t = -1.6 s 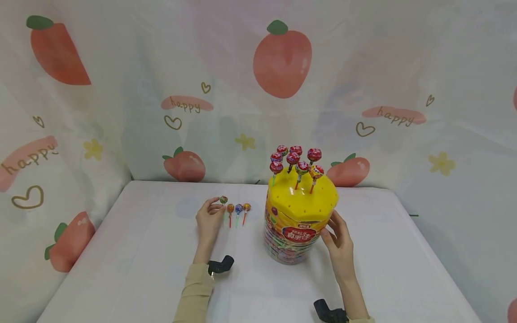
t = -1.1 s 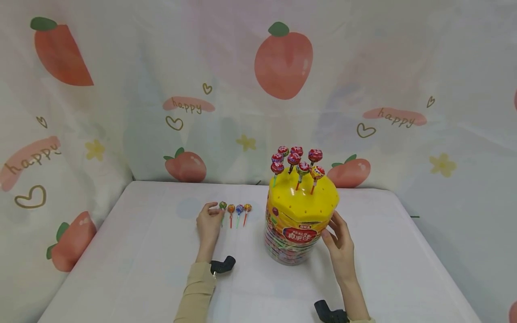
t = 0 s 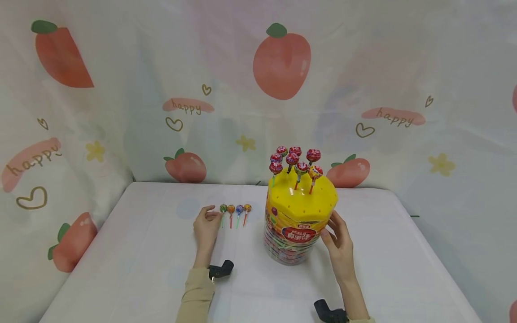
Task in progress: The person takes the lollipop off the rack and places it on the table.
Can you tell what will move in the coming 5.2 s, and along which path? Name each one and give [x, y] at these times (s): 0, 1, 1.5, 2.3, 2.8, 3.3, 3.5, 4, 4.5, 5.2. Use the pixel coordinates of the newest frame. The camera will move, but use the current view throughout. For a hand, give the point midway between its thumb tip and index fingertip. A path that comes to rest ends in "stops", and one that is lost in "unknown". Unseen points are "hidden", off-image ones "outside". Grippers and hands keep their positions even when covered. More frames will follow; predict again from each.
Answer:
red lollipop with green stick: [275, 168] [275, 168] [275, 168] [275, 168] [275, 168] [267, 165] [263, 164] [246, 180] [228, 190] [215, 199]
left hand: [228, 209] [250, 196] [267, 185] [281, 174] [282, 173] [277, 170] [271, 170] [254, 186] [235, 196] [222, 204]

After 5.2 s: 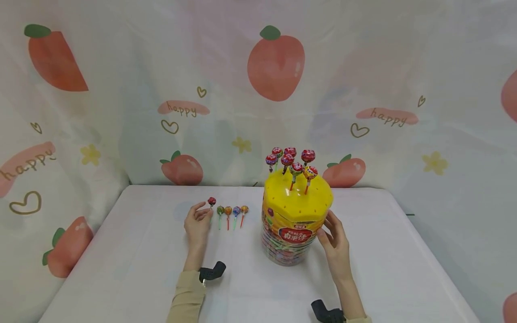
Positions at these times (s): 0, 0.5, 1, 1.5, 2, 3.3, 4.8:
left hand: [219, 206] [218, 210] [218, 212] [218, 213] [218, 213] [250, 193] [279, 164]

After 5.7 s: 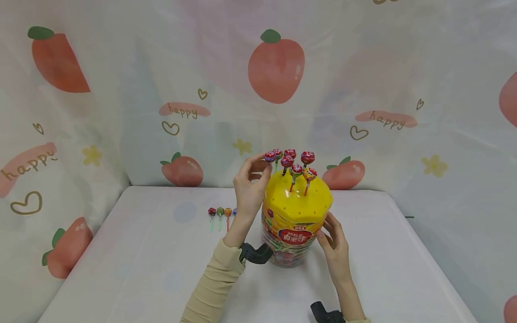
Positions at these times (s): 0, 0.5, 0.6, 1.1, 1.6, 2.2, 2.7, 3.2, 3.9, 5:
purple lollipop with yellow stick: [269, 157] [260, 167] [256, 170] [238, 182] [221, 194] [205, 203] [201, 209] [203, 212] stops
left hand: [276, 162] [267, 171] [263, 174] [246, 187] [229, 197] [213, 206] [208, 211] [209, 212] [210, 213] [213, 207]

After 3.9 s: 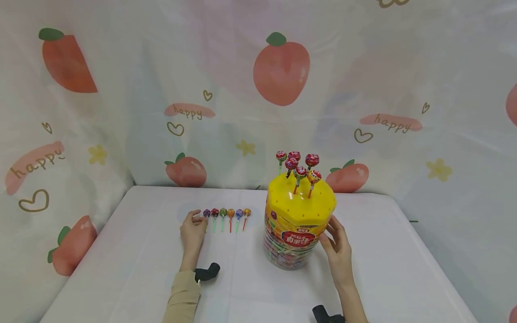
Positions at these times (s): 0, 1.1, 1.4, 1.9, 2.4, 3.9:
left hand: [213, 214] [216, 208] [224, 204] [238, 199] [259, 192] [307, 179]

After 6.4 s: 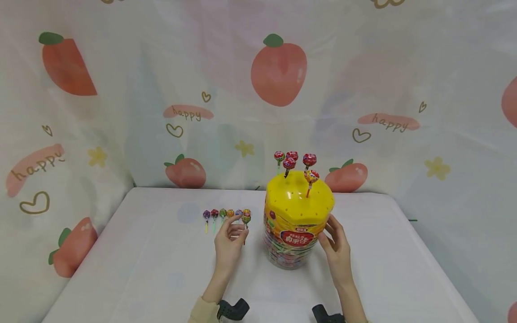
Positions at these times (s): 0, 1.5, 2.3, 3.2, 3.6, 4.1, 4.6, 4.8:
green lollipop with red stick: [246, 218] [245, 235] stops
left hand: [253, 222] [251, 234] [251, 231] [271, 207] [280, 198] [287, 183] [295, 170] [296, 167]

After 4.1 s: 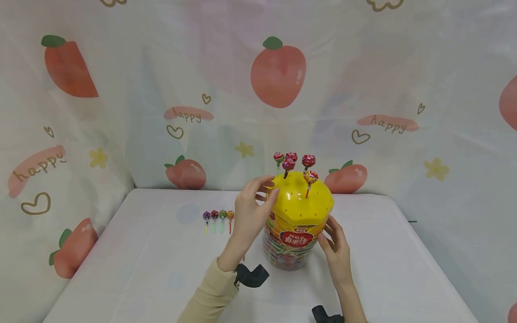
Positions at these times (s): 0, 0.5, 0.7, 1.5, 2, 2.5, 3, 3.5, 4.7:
dark red lollipop with yellow stick: [288, 165] [288, 165] [289, 165] [286, 160] [269, 166] [252, 188] [248, 209] [239, 221] [236, 235]
left hand: [286, 184] [294, 170] [296, 168] [294, 163] [280, 170] [262, 190] [258, 211] [247, 222] [241, 235]

